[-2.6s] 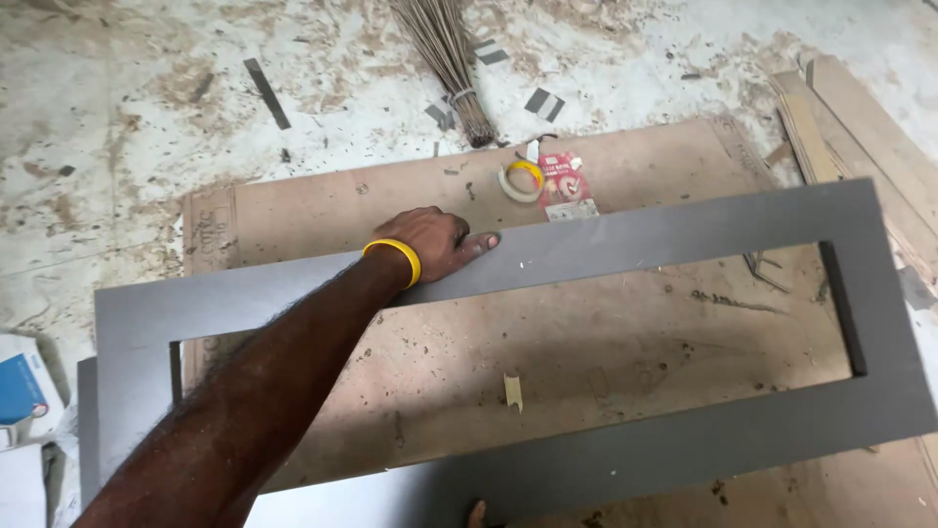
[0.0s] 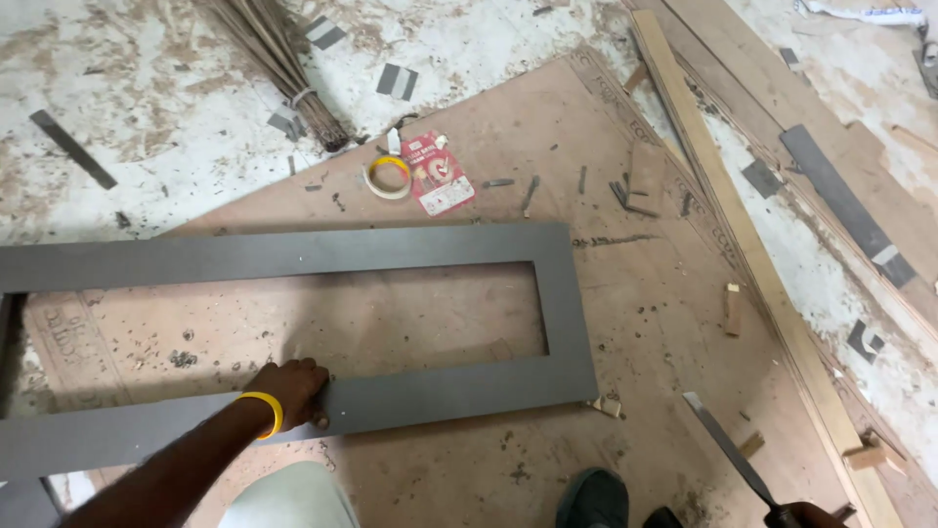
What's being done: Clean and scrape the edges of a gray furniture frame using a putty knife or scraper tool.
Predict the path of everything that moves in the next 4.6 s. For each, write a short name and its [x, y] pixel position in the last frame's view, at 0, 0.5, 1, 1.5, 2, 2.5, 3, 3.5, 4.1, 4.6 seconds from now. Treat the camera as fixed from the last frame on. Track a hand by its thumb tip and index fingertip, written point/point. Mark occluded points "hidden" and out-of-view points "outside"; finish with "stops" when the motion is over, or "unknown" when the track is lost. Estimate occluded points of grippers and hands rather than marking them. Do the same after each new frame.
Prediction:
gray rectangular furniture frame: [278, 254] [326, 285] [373, 260] stops
chisel scraper with white handle: hidden hidden [665, 438] [469, 418] [455, 409] [453, 388] [449, 395] [460, 396] [445, 392] [440, 391]
left hand: [322, 426]/[318, 390] [393, 421]/[379, 410] [472, 402]/[453, 374] [435, 432]/[435, 426] [420, 416]/[442, 397] [425, 374]/[437, 380] [427, 383]/[440, 385] [437, 389]/[452, 385] [422, 379]/[432, 383] [421, 373]/[426, 385]

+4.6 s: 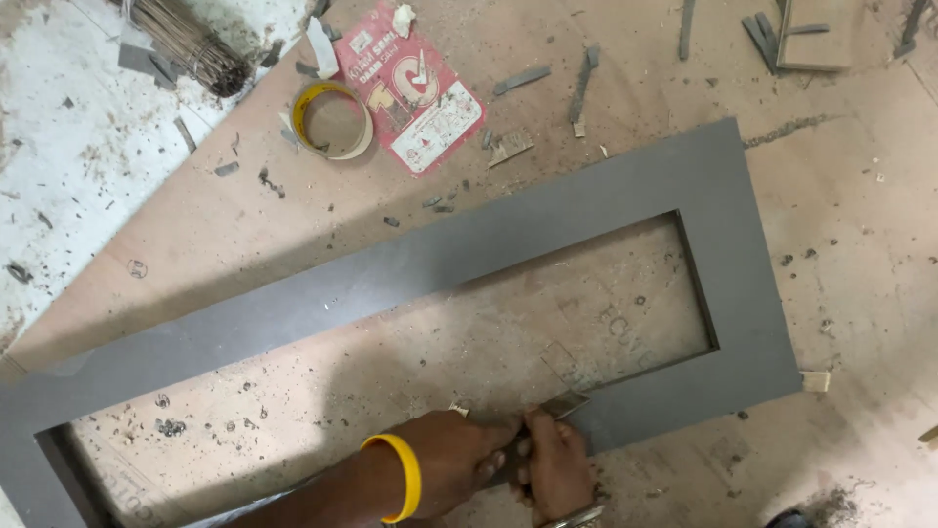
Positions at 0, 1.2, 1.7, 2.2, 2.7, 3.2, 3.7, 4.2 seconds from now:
chisel scraper with white handle: [528, 431] [545, 414] [549, 430] [541, 429] [535, 425] [538, 427] [565, 420] [575, 419]
left hand: [501, 459]/[509, 446] [524, 456]/[534, 434] [528, 475]/[542, 433] [514, 459]/[524, 443] [504, 452]/[525, 423] [512, 457]/[519, 451] [543, 461]/[544, 447] [562, 455]/[553, 461]
right hand: [545, 408]/[538, 442] [548, 401]/[545, 431] [564, 402]/[558, 437] [544, 405]/[539, 447] [550, 404]/[544, 440] [548, 410]/[535, 449] [570, 397]/[567, 438] [574, 401]/[560, 439]

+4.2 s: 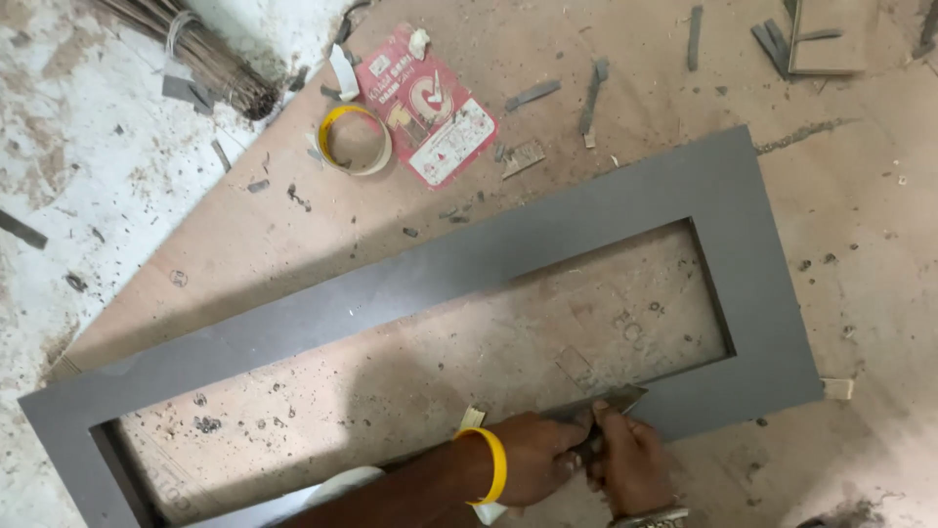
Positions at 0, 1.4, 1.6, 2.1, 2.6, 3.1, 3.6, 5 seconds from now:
chisel scraper with white handle: [592, 425] [592, 427] [608, 414] [605, 417] [674, 406] [584, 410] [617, 396] [665, 383]
left hand: [578, 460]/[569, 465] [554, 490]/[563, 430] [577, 479]/[573, 437] [563, 472]/[578, 426] [639, 461]/[652, 407] [535, 455]/[548, 410] [573, 453]/[578, 400] [636, 453]/[638, 391]
right hand: [592, 407]/[578, 444] [605, 403]/[595, 440] [603, 405]/[596, 440] [619, 394]/[609, 425] [710, 392]/[693, 415] [593, 385]/[587, 422] [625, 379]/[620, 412] [683, 364]/[670, 394]

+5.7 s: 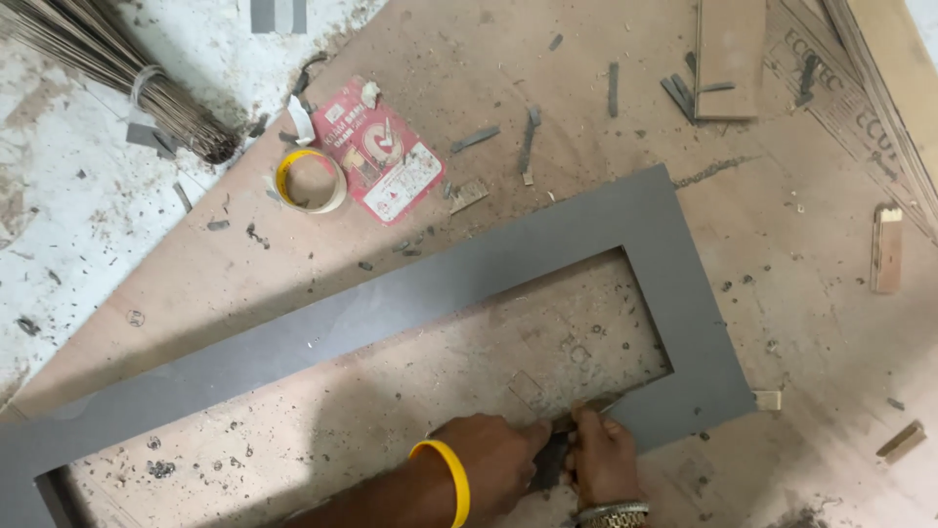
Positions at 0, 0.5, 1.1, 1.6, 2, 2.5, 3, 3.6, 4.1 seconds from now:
chisel scraper with white handle: [564, 425] [578, 418] [583, 419] [598, 411] [602, 412] [770, 424] [553, 418] [515, 434] [552, 425]
left hand: [527, 477]/[537, 427] [544, 478]/[550, 430] [553, 468]/[560, 429] [561, 467]/[572, 431] [571, 487]/[582, 420] [605, 441]/[597, 380] [502, 493]/[518, 411] [453, 483]/[474, 449] [503, 469]/[531, 426]
right hand: [586, 398]/[586, 428] [597, 397]/[585, 423] [605, 395]/[598, 421] [616, 393]/[609, 424] [613, 396]/[616, 432] [795, 404]/[773, 401] [566, 393]/[561, 435] [533, 414]/[527, 452] [579, 404]/[573, 439]

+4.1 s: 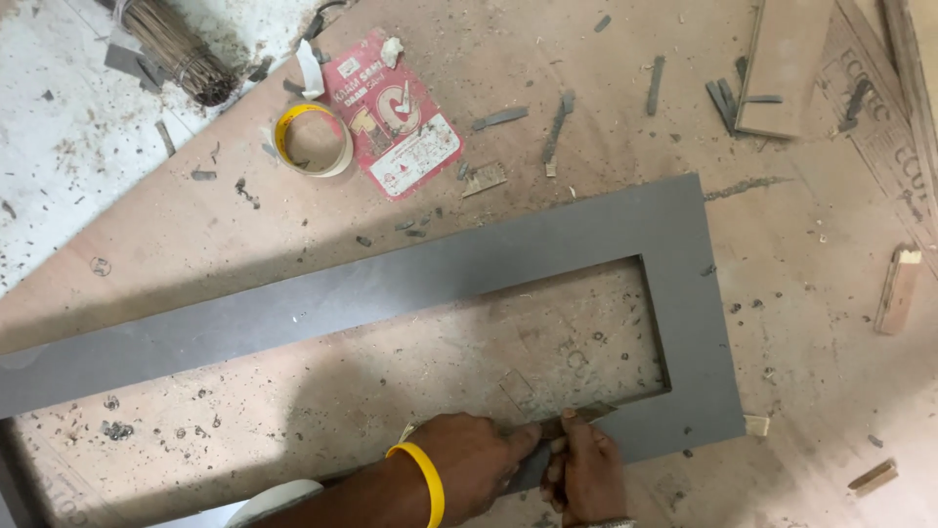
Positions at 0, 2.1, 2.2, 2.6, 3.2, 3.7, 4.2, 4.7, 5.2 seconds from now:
chisel scraper with white handle: [554, 428] hidden [704, 443] [699, 422] [621, 375] [630, 412] [627, 424] [625, 412] [621, 422]
left hand: [507, 475]/[535, 430] [545, 497]/[523, 425] [596, 426]/[566, 377] [609, 378]/[592, 346] [631, 452]/[606, 394] [550, 351]/[536, 320] [410, 263]/[394, 259] stops

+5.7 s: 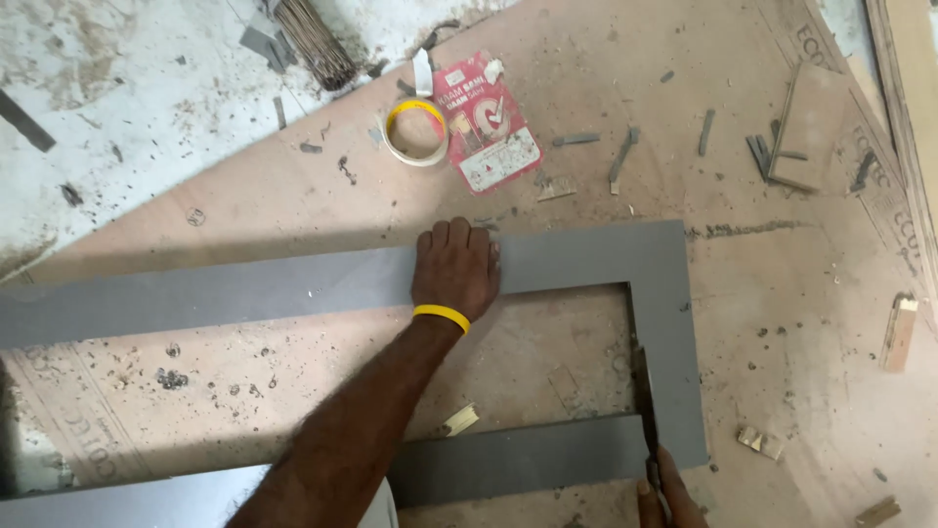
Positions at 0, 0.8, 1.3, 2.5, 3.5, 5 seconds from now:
chisel scraper with white handle: [649, 433] [648, 414] [646, 402] [651, 387] [651, 367] [637, 359]
right hand: [650, 472]/[660, 450] [651, 458]/[664, 431] [650, 447]/[667, 423] [643, 403]/[660, 378] [647, 405]/[667, 373] [630, 385]/[651, 358]

